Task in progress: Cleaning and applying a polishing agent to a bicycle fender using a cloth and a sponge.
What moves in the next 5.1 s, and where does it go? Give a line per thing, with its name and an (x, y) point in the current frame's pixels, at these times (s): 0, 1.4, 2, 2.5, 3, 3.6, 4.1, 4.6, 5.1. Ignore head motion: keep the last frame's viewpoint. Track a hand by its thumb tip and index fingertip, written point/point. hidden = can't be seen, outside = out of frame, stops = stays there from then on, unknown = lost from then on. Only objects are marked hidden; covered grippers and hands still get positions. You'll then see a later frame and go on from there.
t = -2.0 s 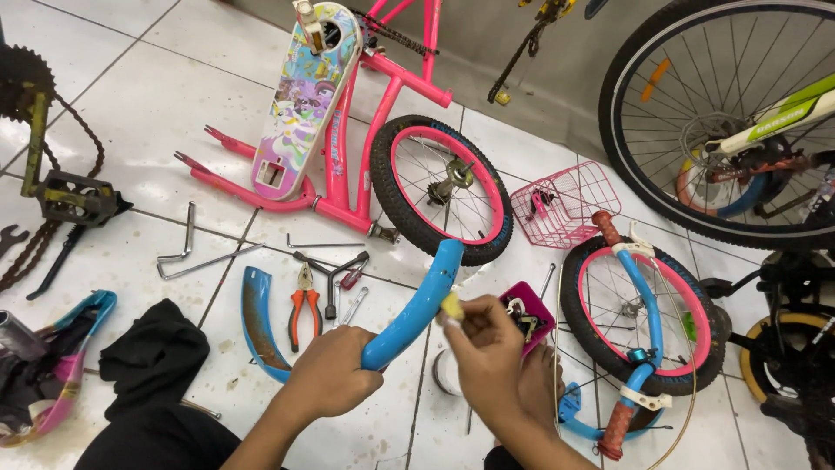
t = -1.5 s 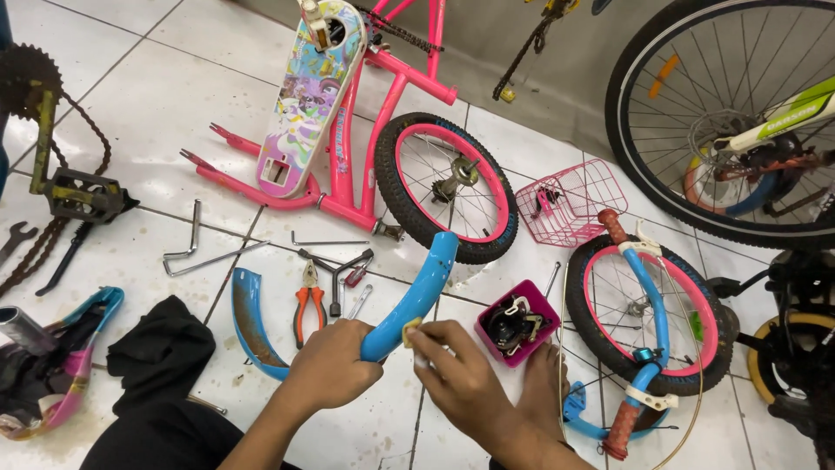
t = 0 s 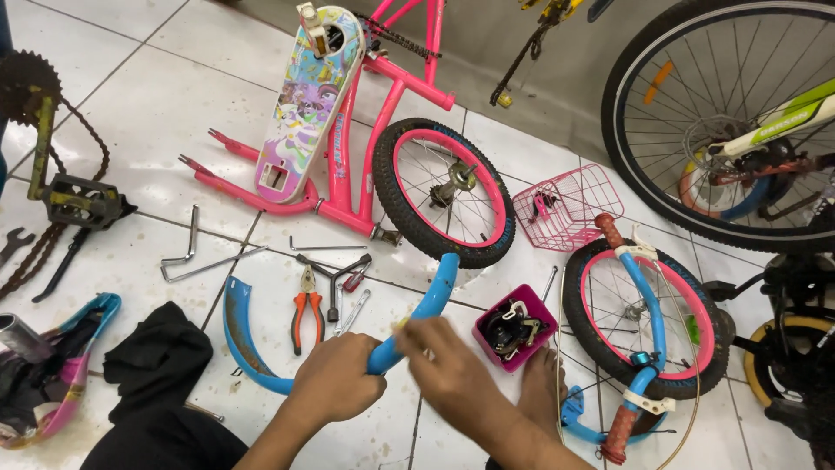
small yellow sponge: (401, 328) (398, 331) (396, 339) (395, 333) (439, 310) (426, 313) (415, 317) (459, 285) (428, 319)
left hand: (368, 388)/(364, 390) (370, 387)/(364, 388) (371, 391)/(365, 392) (369, 385)/(363, 386) (365, 388)/(359, 390) (365, 384)/(360, 387) (362, 394)/(358, 394) (356, 403)/(360, 405) (356, 399)/(360, 401)
right hand: (409, 353)/(396, 332) (413, 358)/(394, 331) (412, 372)/(393, 344) (412, 359)/(394, 335) (444, 330)/(428, 293) (405, 373)/(386, 349) (434, 338)/(408, 311) (465, 299)/(463, 280) (435, 341)/(431, 325)

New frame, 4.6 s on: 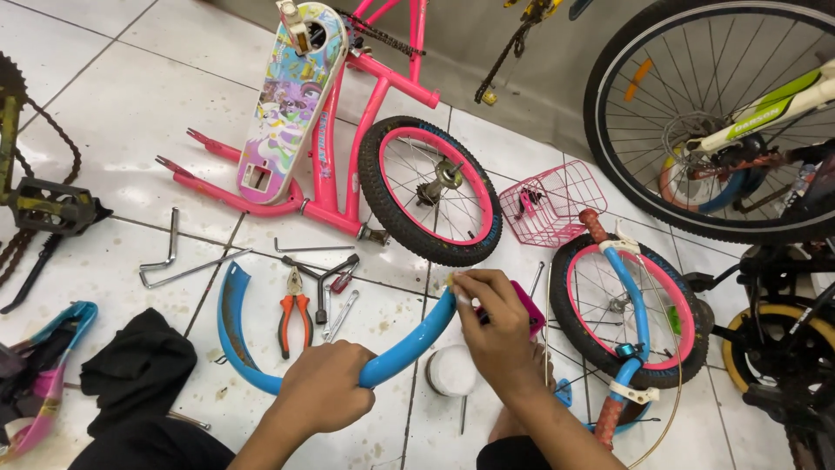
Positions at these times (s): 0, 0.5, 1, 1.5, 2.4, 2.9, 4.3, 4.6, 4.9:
blue bicycle fender: (372, 373) (372, 371) (372, 366) (374, 366) (370, 361) (369, 360) stops
small yellow sponge: (450, 281) (419, 317) (406, 341) (425, 308) (400, 344) (425, 313) (399, 347) (410, 333) (409, 335)
left hand: (348, 403)/(352, 405) (348, 399)/(352, 401) (348, 392)/(358, 390) (353, 396)/(351, 396) (351, 388)/(348, 393) (352, 389)/(351, 390) stops
right hand: (456, 295)/(454, 276) (428, 338)/(423, 323) (417, 362)/(409, 349) (428, 326)/(424, 314) (409, 365)/(405, 354) (428, 336)/(425, 320) (406, 363)/(404, 354) (416, 347)/(415, 336) (410, 350)/(411, 341)

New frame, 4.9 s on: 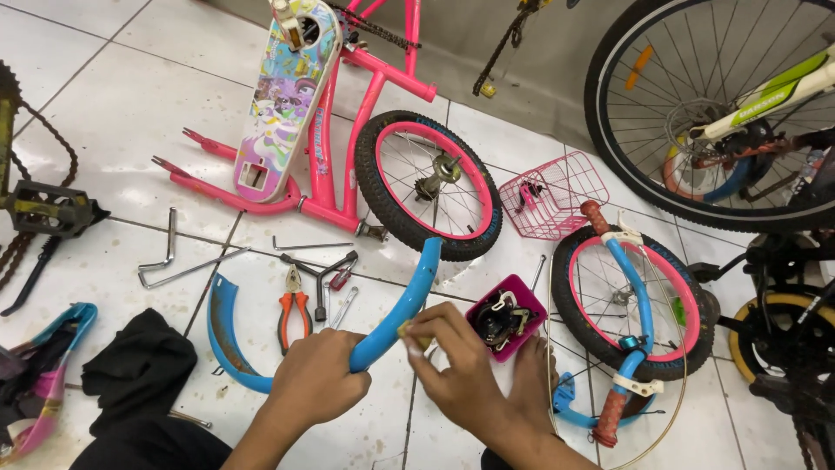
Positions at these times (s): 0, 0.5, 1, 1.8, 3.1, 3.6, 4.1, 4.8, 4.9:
blue bicycle fender: (363, 354) (362, 358) (362, 359) (362, 320) (372, 345) (369, 345) stops
small yellow sponge: (407, 330) (438, 314) (440, 319) (440, 329) (423, 309) (450, 299) (455, 297) (458, 300) (465, 298)
left hand: (352, 382)/(351, 383) (351, 386)/(345, 390) (358, 390)/(354, 389) (353, 345)/(376, 282) (383, 362)/(372, 302) (379, 360)/(371, 301) (378, 355)/(371, 294) stops
right hand: (408, 346)/(409, 336) (428, 318)/(430, 311) (446, 312)/(446, 300) (451, 320)/(443, 292) (421, 317)/(415, 305) (446, 306)/(444, 291) (449, 308)/(449, 292) (450, 308)/(453, 294) (458, 302)/(463, 291)

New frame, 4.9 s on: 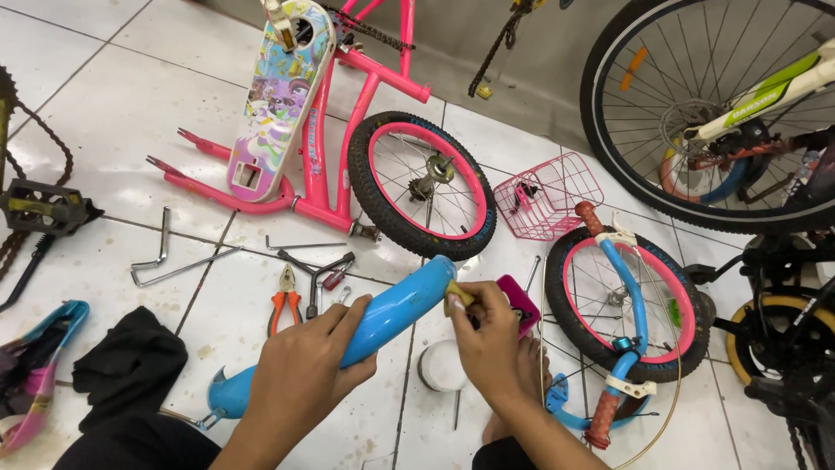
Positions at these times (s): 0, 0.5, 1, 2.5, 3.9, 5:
blue bicycle fender: (355, 342) (358, 341) (358, 343) (368, 350) (358, 350) (372, 353)
small yellow sponge: (457, 296) (410, 321) (399, 333) (364, 318) hidden hidden
right hand: (449, 301)/(454, 290) (409, 336)/(405, 317) (400, 350)/(394, 329) (382, 352)/(363, 335) (383, 369)/(365, 345) (392, 358)/(372, 342)

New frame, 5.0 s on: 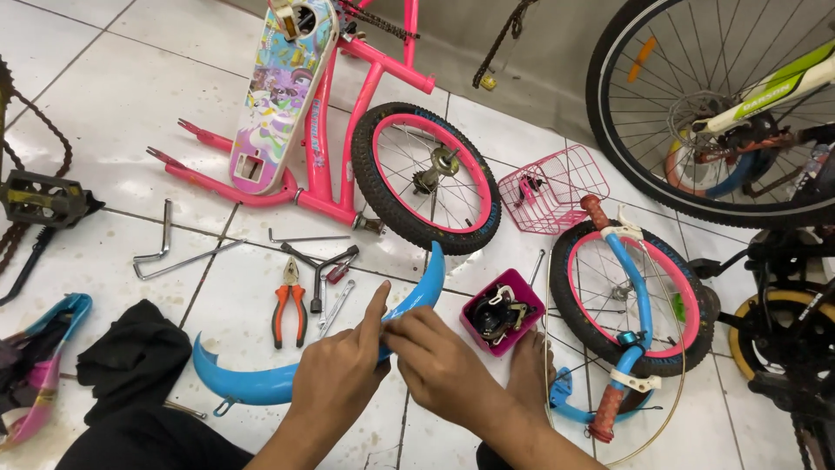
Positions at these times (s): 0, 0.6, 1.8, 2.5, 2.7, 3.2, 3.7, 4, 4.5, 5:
blue bicycle fender: (378, 350) (389, 349) (392, 345) (385, 343) (358, 351) (349, 358) (342, 359) stops
left hand: (378, 360)/(381, 281) (381, 362)/(388, 282) (382, 367)/(393, 284) (384, 364)/(385, 286) (342, 392)/(354, 326) (340, 391)/(358, 340) (333, 393)/(346, 347) (331, 394)/(340, 362) stops
right hand: (400, 355)/(379, 339) (431, 326)/(420, 305) (427, 333)/(410, 312) (424, 348)/(402, 308) (429, 341)/(408, 299) (428, 333)/(420, 285) (444, 378)/(437, 360) (451, 378)/(442, 364) (450, 379)/(444, 368) (447, 366)/(454, 376)

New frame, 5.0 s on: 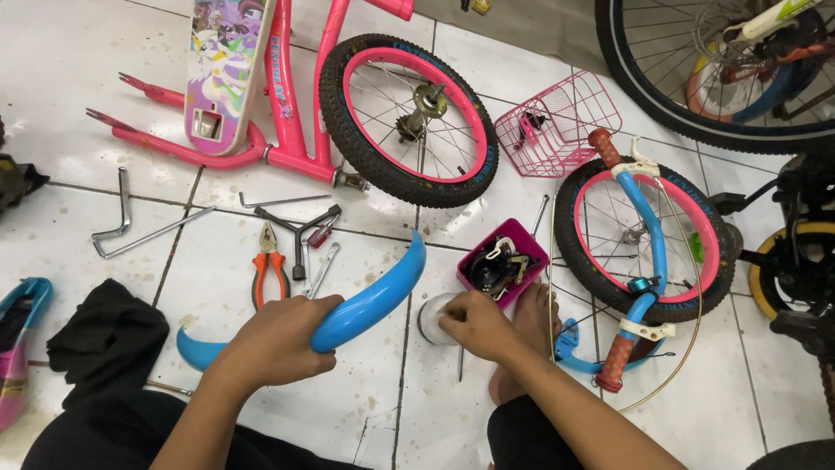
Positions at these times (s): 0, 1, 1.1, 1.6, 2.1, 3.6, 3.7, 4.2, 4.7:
small yellow sponge: (451, 316) (454, 318) (454, 316) (457, 312) (455, 315) (451, 319) (452, 318) (460, 287) (379, 290)
left hand: (325, 363)/(335, 321) (319, 355)/(337, 302) (317, 356)/(337, 304) (318, 355)/(336, 303) (319, 355)/(338, 288) (333, 350)/(342, 290) (332, 349)/(341, 289) (341, 351)/(343, 291) (341, 349)/(348, 300)
right hand: (445, 322)/(453, 331) (457, 329)/(450, 325) (457, 326)/(450, 321) (452, 325)/(446, 318) (453, 326)/(443, 322) (460, 324)/(448, 323) (460, 324)/(449, 320) (449, 294)/(449, 280) (383, 300)/(372, 284)

